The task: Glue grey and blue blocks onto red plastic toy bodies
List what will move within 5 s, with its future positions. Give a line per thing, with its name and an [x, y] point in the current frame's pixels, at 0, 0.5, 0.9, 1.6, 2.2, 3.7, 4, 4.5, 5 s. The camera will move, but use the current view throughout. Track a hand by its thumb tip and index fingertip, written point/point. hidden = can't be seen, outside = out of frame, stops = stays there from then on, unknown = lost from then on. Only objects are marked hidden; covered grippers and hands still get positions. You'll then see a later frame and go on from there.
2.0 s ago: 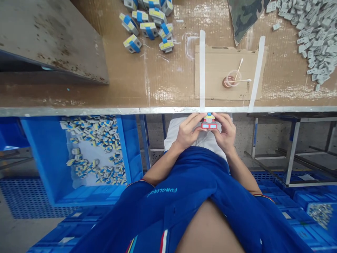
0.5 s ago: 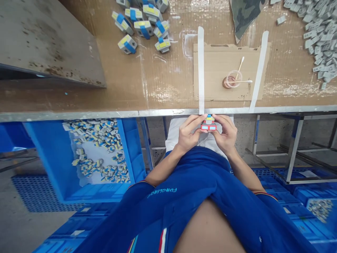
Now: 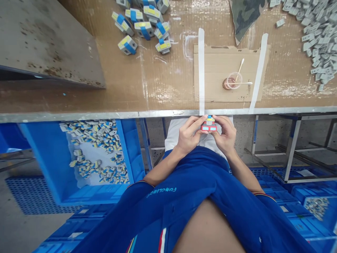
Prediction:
red toy body with grey, blue and yellow head: [209, 125] [209, 125] [207, 129] [199, 129] [199, 124] [207, 130] [209, 128] [209, 126] [208, 129]
left hand: [208, 129]/[209, 116] [208, 129]/[208, 116] [207, 138]/[205, 116] [189, 131]/[203, 116] [193, 120]/[199, 112] [196, 125]/[208, 115] [199, 125]/[210, 114] [198, 126]/[213, 109] [203, 141]/[212, 109]
right hand: [209, 129]/[211, 117] [209, 129]/[211, 117] [208, 135]/[211, 119] [185, 143]/[199, 106] [185, 130]/[196, 104] [197, 137]/[208, 113] [199, 134]/[208, 113] [198, 135]/[211, 107] [202, 136]/[217, 105]

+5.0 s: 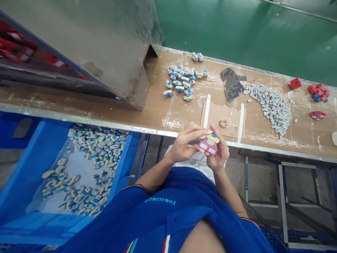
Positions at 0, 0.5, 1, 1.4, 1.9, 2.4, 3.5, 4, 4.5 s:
red toy body with grey, blue and yellow head: [210, 144] [207, 142] [206, 143] [206, 144] [206, 144] [206, 146] [207, 143] [203, 146] [202, 146]
left hand: [207, 149]/[213, 132] [204, 148]/[211, 130] [203, 151]/[209, 132] [203, 152]/[209, 132] [203, 153]/[209, 133] [204, 155]/[211, 135] [207, 150]/[209, 132] [201, 157]/[205, 134] [196, 153]/[202, 134]
right hand: [204, 151]/[216, 131] [202, 148]/[215, 130] [202, 150]/[210, 131] [202, 152]/[212, 129] [202, 153]/[211, 131] [200, 155]/[211, 135] [204, 151]/[208, 131] [197, 150]/[201, 132] [195, 153]/[203, 132]

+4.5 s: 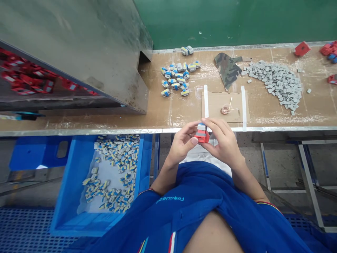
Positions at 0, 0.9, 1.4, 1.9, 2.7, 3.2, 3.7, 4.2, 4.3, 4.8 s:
red toy body with grey, blue and yellow head: [202, 134] [202, 137] [183, 54] [185, 42] [191, 0] stops
red plastic toy body: hidden hidden hidden hidden hidden hidden hidden [190, 118] [200, 115] [214, 122]
left hand: [197, 141]/[202, 123] [193, 137]/[207, 127] [187, 48]/[182, 47] [219, 10]/[211, 6] unknown
right hand: [197, 141]/[200, 119] [193, 143]/[195, 126] [255, 108]/[251, 110] [250, 107]/[245, 110] [250, 109]/[251, 106] [248, 110]/[249, 109] [249, 111]/[249, 109] [252, 112]/[248, 110] [253, 112]/[249, 111] [243, 114]/[243, 110]

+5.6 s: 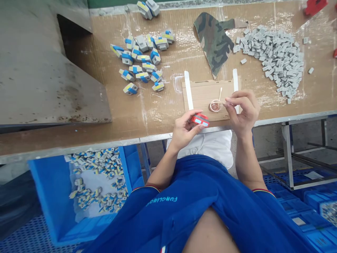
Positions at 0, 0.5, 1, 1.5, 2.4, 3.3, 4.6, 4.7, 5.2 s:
cotton swab: [223, 103] [226, 104] [222, 112] [210, 118] [213, 119] [221, 107] stops
small grey plastic block: [243, 61] [243, 61] [243, 61] [243, 61] [243, 61] [243, 61] [241, 71] [245, 76] [216, 130]
left hand: [206, 127]/[203, 113] [205, 124]/[200, 111] [206, 124]/[200, 113] [205, 125]/[200, 114] [205, 125]/[200, 114] [203, 124]/[197, 113] [199, 126]/[197, 111] [199, 126]/[198, 111] [202, 135]/[203, 115]
right hand: [225, 101]/[224, 102] [233, 103]/[234, 104] [231, 113]/[233, 113] [212, 122]/[214, 119] [215, 123]/[216, 120] [225, 106]/[224, 107] [241, 72]/[239, 69] [245, 76]/[243, 76] [216, 130]/[216, 129]

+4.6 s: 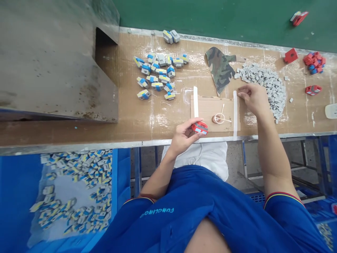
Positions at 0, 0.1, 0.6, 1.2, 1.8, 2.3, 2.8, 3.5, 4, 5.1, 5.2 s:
red plastic toy body: [200, 127] [200, 128] [203, 133] [203, 133] [200, 131] [204, 134] stops
small grey plastic block: [239, 93] [241, 97] [220, 140] [208, 136] [205, 134] hidden hidden hidden hidden hidden hidden
left hand: [204, 134]/[203, 121] [204, 135]/[203, 121] [206, 143]/[207, 125] [207, 143]/[208, 127] [205, 141]/[206, 126] [206, 143]/[209, 129] [202, 141]/[209, 132] [206, 144]/[210, 127] [207, 146]/[211, 133] [208, 145]/[208, 138] [209, 144]/[207, 138]
right hand: [239, 94]/[238, 92] [242, 97]/[240, 97] [220, 139]/[219, 138] [210, 134]/[209, 136] [207, 133]/[205, 138] [209, 136]/[208, 138] [208, 138]/[211, 143] [210, 140]/[208, 143] [208, 143]/[211, 149] [207, 143]/[210, 148] [207, 142]/[209, 147]

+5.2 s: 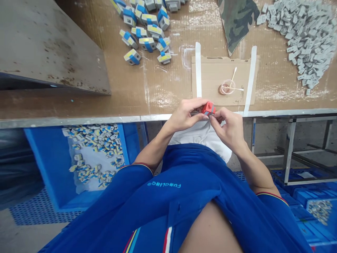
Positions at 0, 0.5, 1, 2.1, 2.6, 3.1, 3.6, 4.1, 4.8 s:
left hand: [212, 119]/[212, 113] [211, 118]/[215, 100] [212, 118]/[212, 108] [209, 120]/[213, 105] [209, 123]/[215, 110] [207, 123]/[214, 108] [206, 120]/[212, 106] [205, 119]/[212, 105] [209, 118]/[212, 106]
right hand: [211, 117]/[213, 123] [212, 115]/[211, 119] [208, 116]/[213, 120] [209, 119]/[213, 123] [211, 121]/[217, 130] [210, 121]/[213, 129] [207, 120]/[207, 125] [204, 119]/[208, 123] [208, 118]/[213, 124]

